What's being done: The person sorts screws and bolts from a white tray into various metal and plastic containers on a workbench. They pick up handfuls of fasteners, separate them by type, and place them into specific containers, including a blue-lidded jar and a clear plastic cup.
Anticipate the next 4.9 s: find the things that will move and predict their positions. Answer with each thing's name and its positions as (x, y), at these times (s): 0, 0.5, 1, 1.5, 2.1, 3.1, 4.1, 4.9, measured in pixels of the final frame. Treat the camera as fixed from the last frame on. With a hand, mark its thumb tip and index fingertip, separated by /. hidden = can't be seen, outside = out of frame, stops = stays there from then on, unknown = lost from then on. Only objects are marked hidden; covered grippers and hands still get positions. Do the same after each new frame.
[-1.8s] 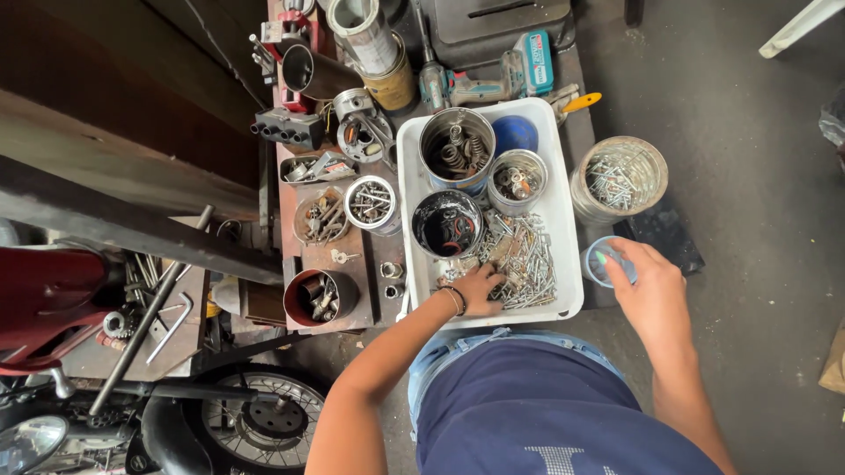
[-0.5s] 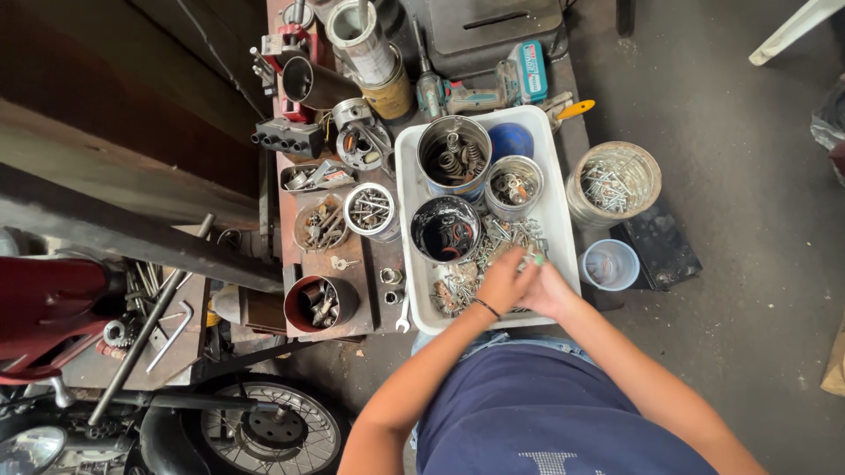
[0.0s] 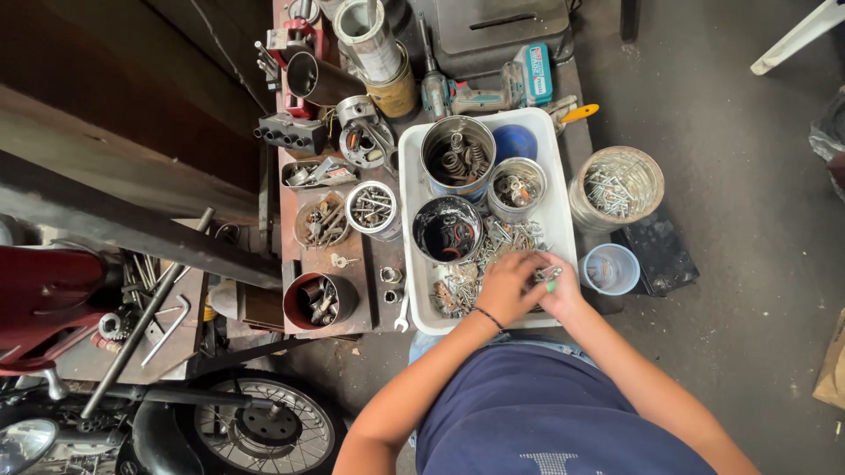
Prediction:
handful of mixed screws and nails: (545, 276) (513, 267) (504, 268) (500, 272) (484, 266) (485, 259) stops
small silver metal bracket: hidden hidden hidden (490, 264) (470, 258) (470, 251) stops
left hand: (547, 286)/(542, 264) (496, 247)/(518, 247) (508, 229)/(523, 227) (499, 229)/(520, 227) (476, 233)/(510, 224) (477, 224)/(511, 215) (478, 227)/(512, 209) (476, 225)/(509, 205)
right hand: (541, 250)/(533, 253) (527, 238)/(519, 234) (501, 268)/(496, 248) (515, 251)/(504, 226) (532, 241)/(553, 188) (619, 194)/(620, 173) (482, 282)/(471, 267) (510, 248)/(508, 234)

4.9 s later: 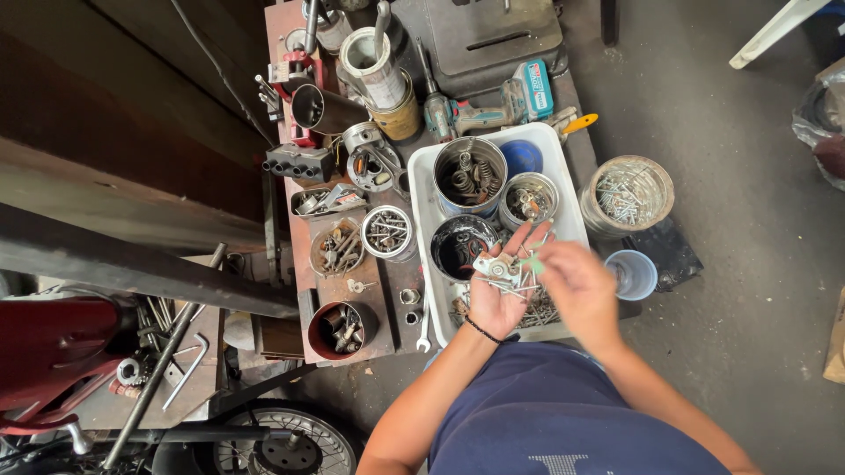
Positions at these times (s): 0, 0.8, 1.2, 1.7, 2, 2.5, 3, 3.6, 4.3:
right hand: (541, 267)/(538, 253) (563, 291)/(562, 281) (538, 288)/(529, 286) (693, 196)/(689, 188) (633, 231)/(637, 226) (525, 313)/(510, 303) (534, 305)/(520, 298) (588, 243)/(597, 231) (599, 242)/(601, 228)

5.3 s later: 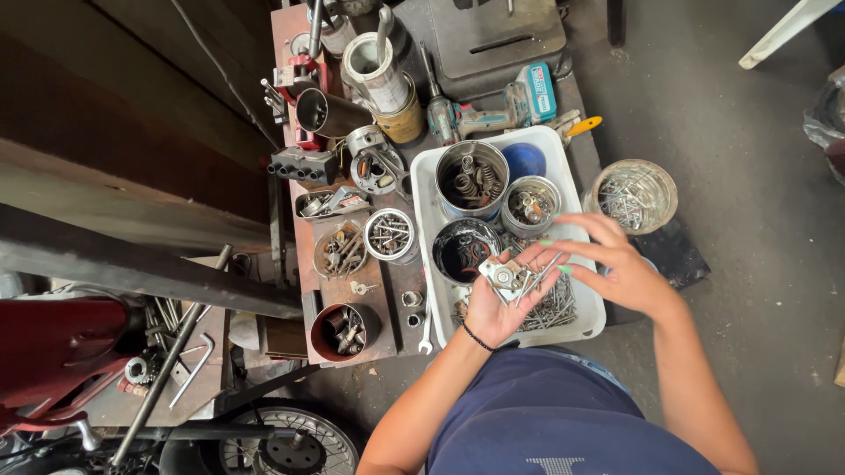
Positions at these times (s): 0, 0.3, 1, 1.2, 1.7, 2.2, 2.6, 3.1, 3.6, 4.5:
left hand: (508, 252)/(546, 240) (510, 252)/(548, 241) (515, 253)/(552, 242) (519, 253)/(557, 244) (514, 252)/(535, 251) (516, 253)/(551, 240) (526, 257)/(561, 251) (517, 246)/(535, 254) (517, 255)/(545, 250) (534, 238)/(523, 263)
right hand: (564, 268)/(547, 246) (564, 264)/(558, 259) (683, 200)/(682, 199) (652, 215)/(651, 197) (514, 272)/(503, 256) (662, 196)/(669, 178) (572, 246)/(560, 232) (513, 275)/(500, 267) (539, 274)/(537, 238) (506, 287)/(506, 258)

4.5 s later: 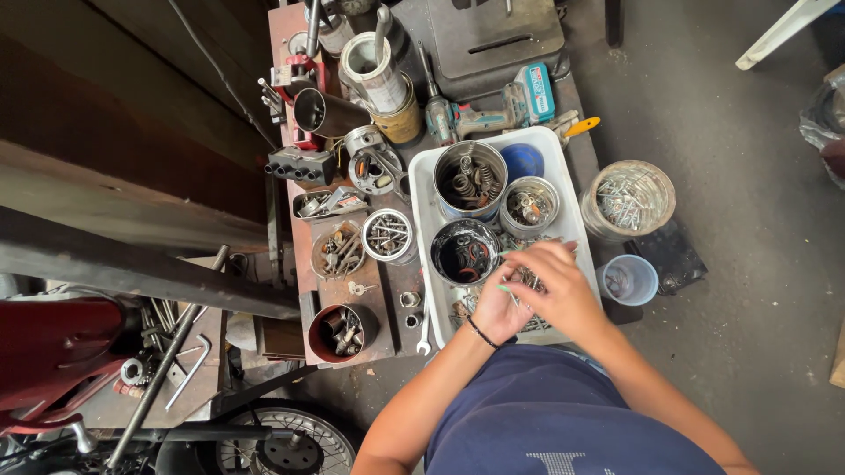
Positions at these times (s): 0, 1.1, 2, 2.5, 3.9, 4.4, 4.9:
handful of mixed screws and nails: (519, 284) (524, 280) (523, 279) (521, 269) (534, 285) (542, 276) (537, 281)
left hand: (534, 235)/(523, 261) (511, 248)/(550, 237) (519, 255)/(558, 246) (509, 244)/(541, 224) (520, 257)/(554, 236) stops
right hand: (506, 284)/(506, 255) (670, 203)/(688, 181) (534, 309)/(503, 309) (644, 201)/(668, 168) (557, 283)/(552, 271) (567, 264)/(562, 254) (674, 194)/(671, 188)

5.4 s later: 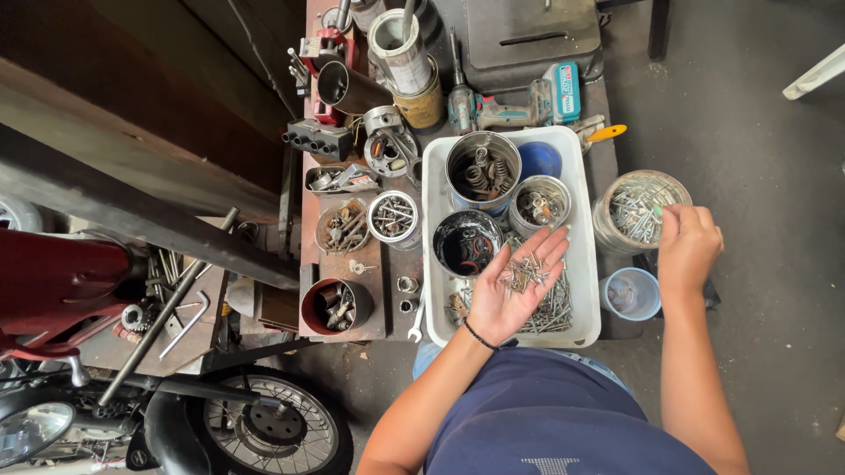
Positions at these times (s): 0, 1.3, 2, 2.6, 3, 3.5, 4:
handful of mixed screws and nails: (526, 274) (524, 273) (526, 275) (527, 274) (516, 273) (476, 271) (476, 261)
left hand: (510, 245)/(548, 230) (508, 241)/(547, 225) (511, 243)/(550, 229) (511, 243)/(550, 229) (502, 245)/(534, 232) (458, 248)/(476, 242) (453, 236)/(483, 217)
right hand: (666, 212)/(669, 211) (549, 267)/(540, 252) (564, 255)/(555, 246) (560, 260)/(547, 254) (541, 240)/(534, 235) (333, 196)/(330, 196) (458, 218)/(437, 208)

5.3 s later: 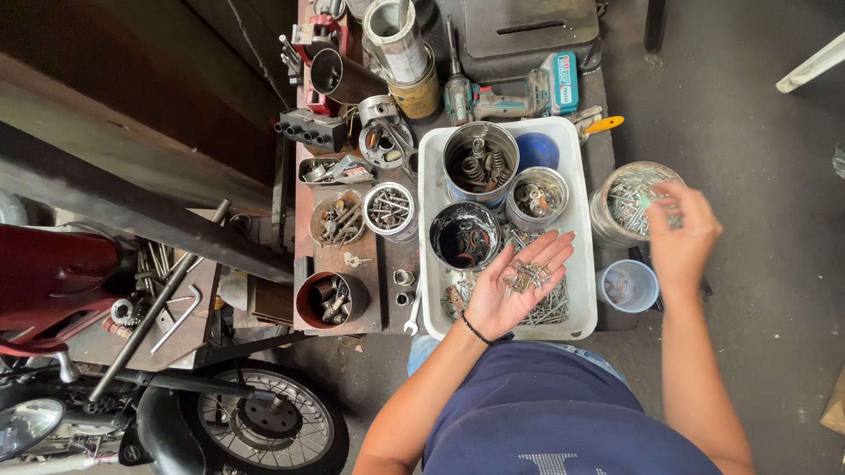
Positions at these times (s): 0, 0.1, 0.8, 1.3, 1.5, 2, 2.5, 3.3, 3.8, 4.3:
left hand: (513, 243)/(555, 234) (512, 241)/(556, 232) (502, 246)/(539, 227) (500, 244)/(540, 229) (499, 243)/(539, 226) (504, 245)/(543, 228) stops
right hand: (652, 210)/(651, 193) (630, 219)/(622, 209) (552, 276)/(548, 268) (656, 216)/(662, 196) (572, 255)/(572, 238) (545, 274)/(542, 256) (606, 223)/(607, 217) (547, 278)/(542, 265) (550, 278)/(534, 271) (552, 274)/(541, 262)

